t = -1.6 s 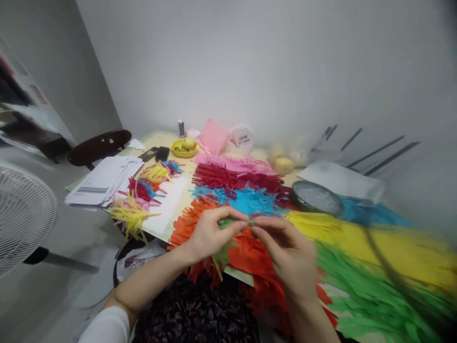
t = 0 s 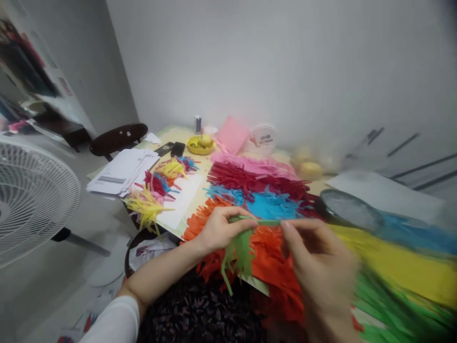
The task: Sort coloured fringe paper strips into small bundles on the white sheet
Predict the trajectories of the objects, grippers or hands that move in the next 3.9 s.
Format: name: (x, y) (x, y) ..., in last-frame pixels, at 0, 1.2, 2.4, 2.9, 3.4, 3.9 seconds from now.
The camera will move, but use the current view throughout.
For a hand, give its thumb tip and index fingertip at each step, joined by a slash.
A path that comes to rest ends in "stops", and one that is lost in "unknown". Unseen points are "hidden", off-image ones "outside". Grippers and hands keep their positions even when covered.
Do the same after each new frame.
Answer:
small rolled green fringe paper bundle: (241, 247) (169, 162) stops
flat green fringe paper strip: hidden outside (422, 314) outside outside (403, 199)
left hand: (263, 224)/(260, 227) (282, 209)/(281, 205) outside outside outside (339, 198)/(338, 200)

